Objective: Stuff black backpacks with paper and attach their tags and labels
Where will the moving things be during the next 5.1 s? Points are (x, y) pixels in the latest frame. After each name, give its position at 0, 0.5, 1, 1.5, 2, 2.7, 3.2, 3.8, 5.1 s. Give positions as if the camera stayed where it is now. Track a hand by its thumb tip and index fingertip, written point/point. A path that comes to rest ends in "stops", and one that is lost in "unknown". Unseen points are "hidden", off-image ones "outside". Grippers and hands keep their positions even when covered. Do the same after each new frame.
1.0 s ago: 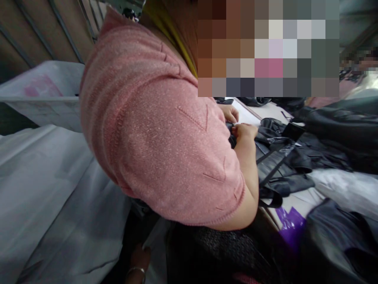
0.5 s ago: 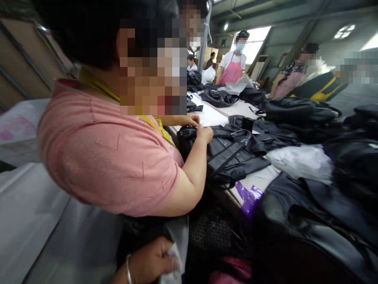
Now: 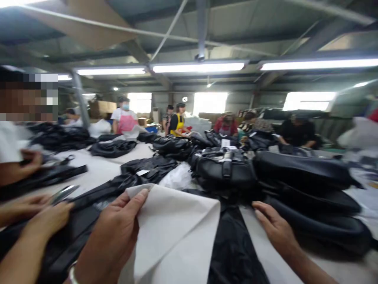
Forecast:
white stuffing paper sheet: (174, 237) (237, 206) (258, 206) (257, 210) (263, 212) (253, 208) (234, 207) (240, 207) (253, 224)
left hand: (153, 192)/(155, 191) (212, 171)/(211, 168) (241, 180)/(236, 185) (226, 191)/(223, 187) (266, 204)/(261, 213) (241, 202)/(237, 207) (221, 189)/(218, 195) (228, 198)/(224, 202) (217, 175)/(203, 163)
right hand: (264, 208)/(258, 203) (319, 192)/(306, 171) (269, 179)/(255, 180) (285, 185)/(269, 189) (256, 224)/(241, 189) (260, 228)/(245, 200) (263, 212)/(258, 203) (259, 214)/(267, 218) (264, 176)/(263, 182)

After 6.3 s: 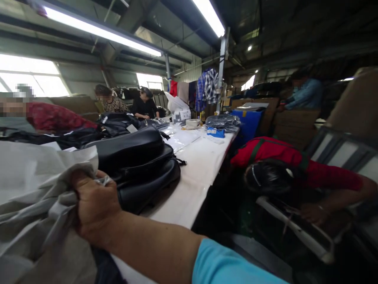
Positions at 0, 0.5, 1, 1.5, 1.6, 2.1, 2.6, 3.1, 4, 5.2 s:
white stuffing paper sheet: (38, 209) (71, 182) outside hidden hidden hidden hidden outside outside outside
black backpack with flap and two buckled pockets: (106, 270) (106, 270) (106, 270) (106, 270) (106, 270) (106, 270) (106, 270) (106, 270) outside outside
right hand: (68, 176)/(81, 164) (106, 161)/(111, 160) (101, 170)/(103, 170) outside outside unknown

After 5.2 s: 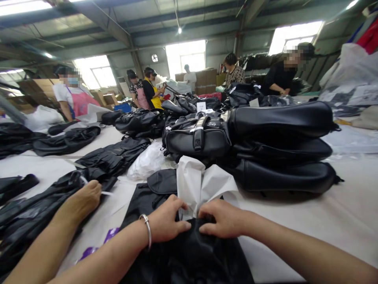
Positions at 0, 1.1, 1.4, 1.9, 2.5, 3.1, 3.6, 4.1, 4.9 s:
white stuffing paper sheet: (201, 185) (192, 196) (190, 192) (190, 214) (193, 210) hidden hidden hidden hidden
black backpack with flap and two buckled pockets: (180, 245) (177, 247) (177, 246) (176, 247) (176, 250) (177, 249) (176, 245) (174, 252) (173, 254)
left hand: (187, 228)/(188, 212) (196, 215)/(188, 218) (189, 216)/(188, 208) (195, 245)/(183, 245) (192, 224)/(186, 229) (194, 225)/(189, 231) (192, 241)/(203, 242) (193, 237)/(195, 229) (195, 269)/(198, 278)
right hand: (204, 233)/(205, 226) (198, 219)/(201, 225) (198, 216)/(197, 211) (199, 239)/(211, 239) (197, 224)/(203, 224) (198, 232)/(194, 230) (199, 197)/(197, 199) (187, 203)/(194, 209) (197, 215)/(191, 214)

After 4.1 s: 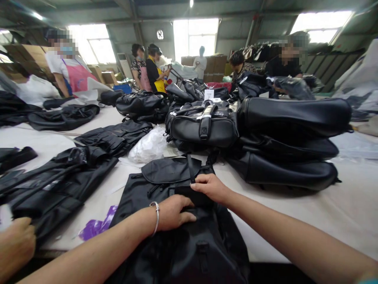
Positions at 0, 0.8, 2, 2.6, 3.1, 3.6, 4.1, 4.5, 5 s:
black backpack with flap and two buckled pockets: (177, 229) (177, 231) (175, 240) (170, 244) (168, 245) stops
left hand: (195, 218)/(196, 211) (200, 245)/(203, 253) (199, 236)/(198, 252) (205, 251)/(200, 256) (204, 249)/(199, 254) (204, 249)/(199, 256) (194, 262)/(197, 256) (198, 258)/(205, 263) (200, 259)/(203, 267)
right hand: (191, 187)/(197, 193) (201, 199)/(194, 197) (205, 263)/(197, 240) (209, 216)/(219, 234) (210, 211)/(219, 223) (208, 215)/(217, 229) (225, 252)/(227, 269) (214, 267)/(222, 277) (201, 224)/(208, 241)

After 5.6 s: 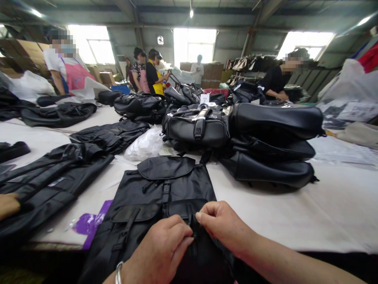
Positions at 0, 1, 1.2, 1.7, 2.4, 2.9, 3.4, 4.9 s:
black backpack with flap and two buckled pockets: (163, 226) (164, 226) (163, 227) (163, 228) (161, 226) (162, 224) (164, 220) (168, 211)
left hand: (188, 237)/(191, 244) (188, 236)/(193, 248) (185, 227)/(187, 239) (189, 244)/(198, 242) (158, 220)/(157, 226) (98, 224)/(97, 234) (103, 232)/(97, 246) (160, 184)/(159, 181)
right hand: (197, 216)/(202, 227) (210, 247)/(200, 248) (202, 282)/(192, 256) (199, 265)/(202, 272) (205, 258)/(193, 237) (213, 205)/(215, 197) (213, 204)/(213, 199) (179, 169)/(188, 175)

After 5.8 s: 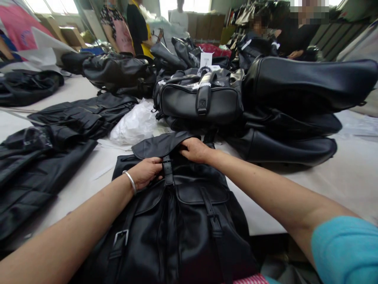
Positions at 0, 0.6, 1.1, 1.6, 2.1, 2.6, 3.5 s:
black backpack with flap and two buckled pockets: (172, 211) (171, 204) (171, 206) (171, 204) (171, 202) (172, 203) (175, 199)
left hand: (168, 170)/(170, 166) (168, 166)/(166, 168) (173, 170)/(171, 167) (175, 168)/(173, 167) (175, 165)/(173, 169) (180, 166)/(185, 158) (181, 163)/(184, 162)
right hand: (181, 151)/(175, 148) (177, 163)/(177, 164) (175, 163)/(175, 164) (174, 165)/(175, 168) (179, 162)/(177, 166) (182, 163)/(183, 165) (193, 183)/(193, 186)

